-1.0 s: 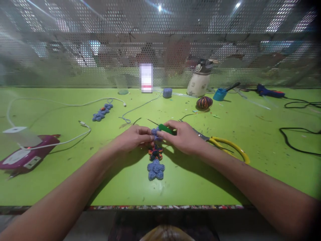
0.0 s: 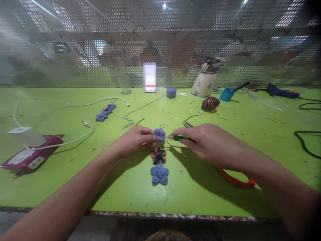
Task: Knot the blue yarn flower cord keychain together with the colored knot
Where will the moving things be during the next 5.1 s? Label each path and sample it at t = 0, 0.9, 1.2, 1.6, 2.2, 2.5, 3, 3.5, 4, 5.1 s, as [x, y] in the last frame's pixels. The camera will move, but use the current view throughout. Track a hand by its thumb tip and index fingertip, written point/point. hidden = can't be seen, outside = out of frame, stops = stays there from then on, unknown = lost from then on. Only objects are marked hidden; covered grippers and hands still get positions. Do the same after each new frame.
green-handled crochet hook: [178, 137] [176, 127] [174, 129] [173, 132] [177, 138] [178, 141] [178, 142] [176, 142] [173, 141] [173, 138]
left hand: [161, 140]/[158, 143] [164, 144]/[159, 146] [164, 146]/[163, 146] [168, 147]/[165, 147] [163, 141]/[160, 142] [161, 141]/[160, 142] [162, 141]/[159, 143] [163, 142]/[161, 141] [166, 139]/[159, 139] [158, 138]/[155, 138]
right hand: [183, 142]/[174, 138] [169, 133]/[169, 138] stops

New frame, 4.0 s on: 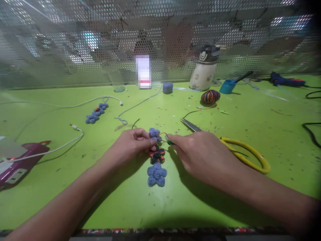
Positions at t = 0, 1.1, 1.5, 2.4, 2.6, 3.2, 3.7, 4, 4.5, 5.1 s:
left hand: [161, 142]/[153, 142] [153, 140]/[149, 141] [153, 141]/[150, 142] [156, 144]/[154, 143] [156, 145]/[153, 142] [158, 145]/[153, 143] [158, 145]/[154, 145] [158, 142]/[157, 144] [149, 138]/[149, 136] [142, 136]/[140, 136]
right hand: [180, 146]/[174, 147] [184, 142]/[172, 141] [184, 143]/[173, 143] [185, 145]/[171, 144] [184, 145]/[173, 146] [185, 145]/[175, 148] [184, 146]/[175, 149] [172, 142]/[167, 145] [170, 139]/[165, 142] [169, 142]/[164, 144]

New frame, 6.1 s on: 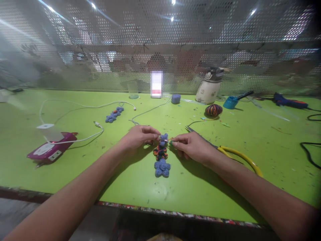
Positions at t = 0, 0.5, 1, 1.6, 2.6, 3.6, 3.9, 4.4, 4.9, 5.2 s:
blue and multicolored yarn flower keychain: [161, 154] [161, 155] [161, 154] [160, 154] [159, 176] [162, 165] [161, 163] [162, 163] [163, 162] [165, 160]
green-handled crochet hook: [172, 143] [171, 143] [172, 142] [176, 142] [189, 156] [181, 143] [186, 139] [200, 120] outside [185, 136]
left hand: [161, 138]/[160, 137] [162, 142]/[161, 140] [162, 141]/[159, 139] [162, 142]/[159, 140] [165, 163]/[165, 159] [167, 153]/[164, 147] [167, 153]/[165, 147] [165, 152]/[163, 148] [165, 151]/[163, 146] [165, 149]/[163, 142]
right hand: [173, 144]/[169, 149] [171, 144]/[168, 148] [171, 142]/[171, 147] [176, 144]/[171, 143] [192, 159]/[184, 158] [184, 147]/[177, 145] [186, 144]/[180, 139] [194, 124]/[190, 120] [274, 50]/[262, 48] [170, 141]/[178, 146]

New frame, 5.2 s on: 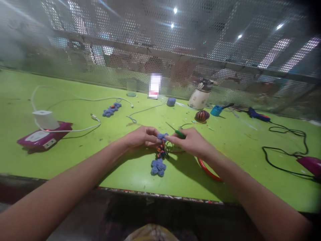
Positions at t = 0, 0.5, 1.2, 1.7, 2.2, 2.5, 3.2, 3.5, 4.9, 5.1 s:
green-handled crochet hook: [179, 133] [173, 135] [173, 136] [172, 136] [177, 136] [179, 140] [178, 143] [178, 143] [176, 139] [175, 139]
left hand: [162, 143]/[160, 138] [165, 142]/[163, 140] [163, 142]/[162, 140] [164, 142]/[162, 141] [165, 143]/[164, 143] [165, 141]/[165, 141] [165, 142]/[165, 141] [166, 144]/[167, 143] [166, 137]/[167, 138] [168, 140]/[166, 142]
right hand: [166, 137]/[172, 142] [164, 138]/[166, 142] [168, 141]/[171, 143] [167, 143]/[170, 144] [174, 137]/[172, 141] [177, 143]/[172, 143] [176, 146]/[171, 144] [176, 147]/[172, 147] [172, 141]/[168, 144] [171, 145]/[165, 148]

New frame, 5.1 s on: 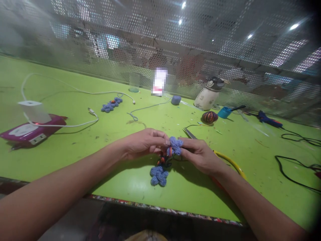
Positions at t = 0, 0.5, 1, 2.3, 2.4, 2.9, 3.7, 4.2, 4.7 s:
blue and multicolored yarn flower keychain: [166, 159] [166, 156] [166, 152] [164, 151] [164, 151] [165, 154] [164, 154] [162, 154] [163, 152]
green-handled crochet hook: [181, 143] [179, 143] [177, 144] [179, 146] [180, 148] [182, 154] [184, 155] [182, 154] [180, 152]
left hand: [173, 144]/[171, 146] [172, 142]/[172, 140] [172, 139]/[172, 137] [172, 139]/[172, 138] [174, 139]/[173, 139] [176, 144]/[174, 143] [175, 144]/[175, 142] [176, 142]/[173, 141] [171, 138]/[167, 138]
right hand: [176, 150]/[169, 152] [175, 146]/[169, 150] [175, 143]/[172, 144] [184, 141]/[182, 148] [172, 131]/[173, 140] [165, 120]/[166, 124] [167, 123]/[168, 128] [167, 131]/[169, 136] [193, 174]/[195, 181]

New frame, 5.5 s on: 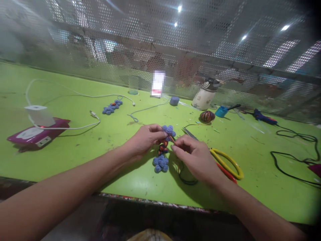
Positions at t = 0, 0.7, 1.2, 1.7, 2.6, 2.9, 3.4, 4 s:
green-handled crochet hook: [179, 147] [179, 145] [178, 143] [178, 143] [183, 144] [190, 144] [191, 144] [185, 144]
left hand: [170, 135]/[165, 135] [174, 139]/[171, 138] [172, 135]/[167, 136] [174, 138]/[170, 137] [173, 137]/[170, 134] [173, 136]/[169, 134] [174, 141]/[170, 139] [172, 141]/[171, 139]
right hand: [171, 147]/[173, 154] [168, 123]/[171, 128] [178, 141]/[178, 139] [179, 148]/[192, 153] [186, 147]/[193, 154] [189, 144]/[192, 150] [203, 143]/[204, 152] [193, 149]/[200, 156]

